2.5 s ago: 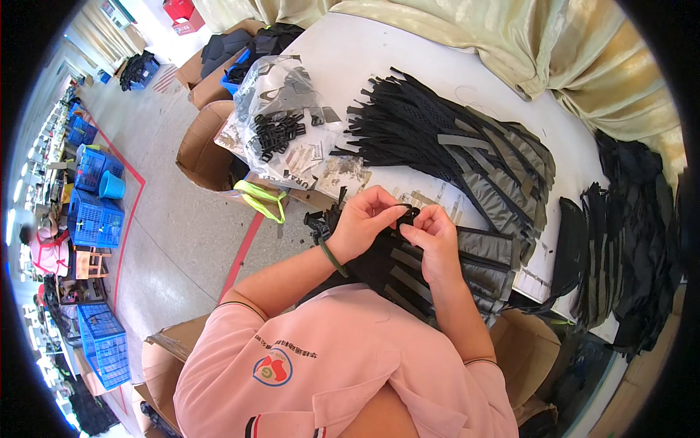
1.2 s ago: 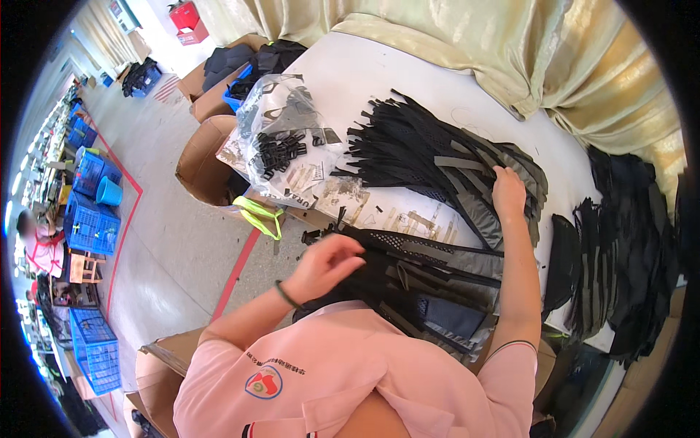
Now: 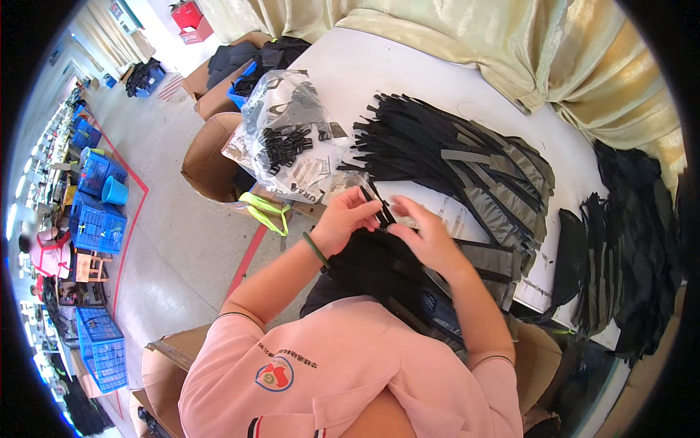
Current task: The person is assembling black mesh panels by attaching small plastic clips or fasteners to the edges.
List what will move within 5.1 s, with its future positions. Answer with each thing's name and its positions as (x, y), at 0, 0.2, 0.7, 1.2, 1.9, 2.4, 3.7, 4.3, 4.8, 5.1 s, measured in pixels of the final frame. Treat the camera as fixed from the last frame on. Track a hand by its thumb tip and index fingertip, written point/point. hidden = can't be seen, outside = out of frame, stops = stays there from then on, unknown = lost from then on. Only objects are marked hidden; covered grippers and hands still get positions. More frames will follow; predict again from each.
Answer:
black mesh panel with grey fabric: (465, 255) (447, 252) (438, 246) (448, 247) (459, 248) (465, 250) (471, 249) stops
small black plastic buckle: hidden hidden hidden (328, 140) (372, 196) (379, 207) (392, 206) (394, 210) (402, 217) (406, 222)
left hand: (377, 204)/(373, 205) (353, 201)/(351, 199) (317, 158)/(314, 138) (330, 146)/(327, 137) (366, 197)/(369, 187) (372, 210)/(376, 197) (382, 216)/(387, 206) (386, 211)/(389, 203) (402, 214)/(400, 214) (399, 220)/(398, 214)
right hand: (394, 227)/(397, 201) (364, 219)/(360, 205) (362, 218)/(358, 212) (360, 227)/(359, 222) (379, 208)/(373, 208) (389, 214)/(385, 219) (401, 212)/(397, 212) (396, 228)/(397, 216) (404, 237)/(412, 228) (400, 235)/(420, 227)

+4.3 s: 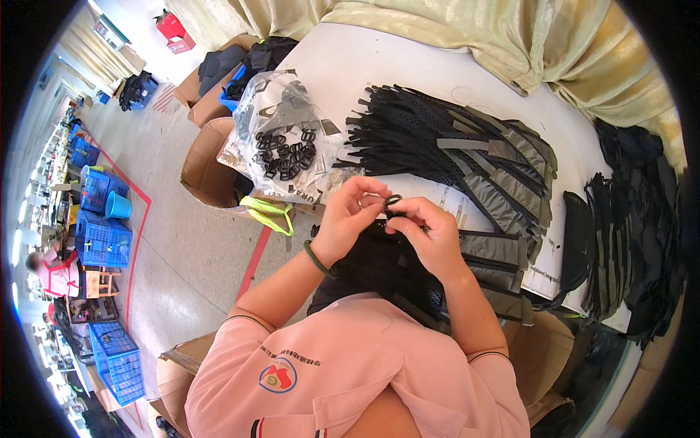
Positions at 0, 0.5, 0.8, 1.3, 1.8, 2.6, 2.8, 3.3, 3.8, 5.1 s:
black mesh panel with grey fabric: hidden hidden hidden hidden (479, 132) (439, 228) (441, 242) (459, 246) (455, 244) (472, 246)
small black plastic buckle: (392, 204) (401, 211) (406, 215) (410, 226) (331, 233) hidden hidden hidden hidden hidden
small black plastic buckle: hidden hidden hidden hidden hidden hidden hidden hidden (310, 136) (387, 199)
left hand: (382, 206)/(385, 198) (399, 208)/(398, 208) (396, 215)/(396, 209) (405, 246)/(408, 226) (343, 252)/(335, 223) (420, 173)/(415, 176) (387, 163)/(382, 166) (374, 189)/(375, 190) (319, 143)/(309, 142) (384, 206)/(386, 192)
right hand: (394, 224)/(394, 210) (403, 232)/(411, 222) (399, 230)/(420, 221) (416, 221)/(414, 218) (515, 151)/(517, 128) (471, 291)/(456, 282) (487, 305)/(473, 299) (383, 206)/(381, 191) (373, 219)/(369, 213) (401, 207)/(395, 207)

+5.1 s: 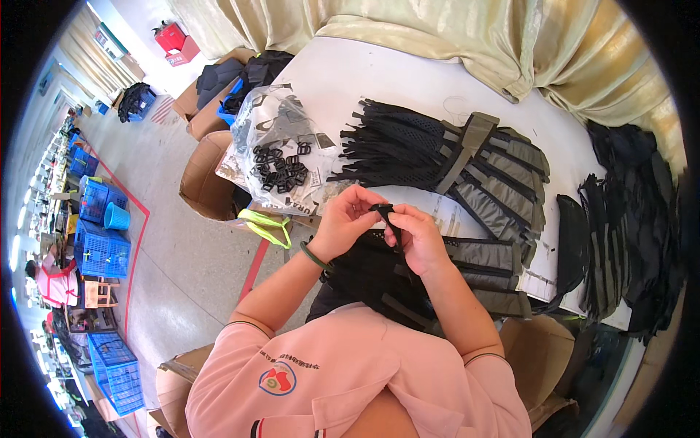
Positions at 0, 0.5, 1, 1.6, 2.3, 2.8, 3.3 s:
small black plastic buckle: (381, 209) (387, 209) (393, 211) (390, 216) (396, 220) (405, 225) (405, 240)
left hand: (378, 216)/(379, 203) (378, 220)/(380, 209) (380, 224)/(385, 216) (375, 222)/(379, 219) (390, 216)/(388, 217) (399, 229)/(398, 222) (401, 252)/(405, 237)
right hand: (394, 216)/(389, 217) (397, 218)/(391, 218) (395, 220)/(391, 219) (401, 222)/(398, 214) (396, 243)/(403, 228) (398, 239)/(416, 230) (412, 227)/(411, 227)

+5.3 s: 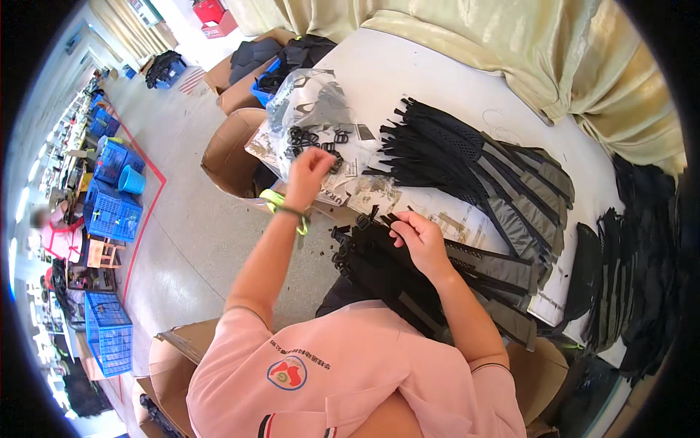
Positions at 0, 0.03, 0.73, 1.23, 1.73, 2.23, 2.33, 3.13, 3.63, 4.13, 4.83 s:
black mesh panel with grey fabric: (472, 262) (471, 261) (491, 258) (490, 265) (490, 265) (490, 265) (491, 265) (495, 269) (516, 272) (476, 260) (472, 262)
small black plastic buckle: hidden hidden (373, 200) (407, 227) (408, 238) (415, 234) (418, 235) (432, 234) (422, 234) (390, 250) hidden
left hand: (338, 170)/(335, 169) (326, 158)/(322, 158) (366, 202)/(376, 190) (402, 225)/(411, 217) (407, 230)/(416, 221) (415, 232)/(421, 220) (412, 225)/(417, 214) (425, 230)/(424, 228) (410, 242)/(416, 227) (386, 259)/(390, 244) (413, 186)/(424, 191)
right hand: (393, 227)/(389, 221) (394, 228)/(389, 223) (401, 217)/(394, 219) (426, 233)/(417, 235) (418, 247)/(412, 248) (419, 244)/(422, 232) (421, 244)/(421, 232) (427, 247)/(442, 238) (434, 228)/(436, 224) (461, 232)/(463, 228) (483, 202)/(484, 202)

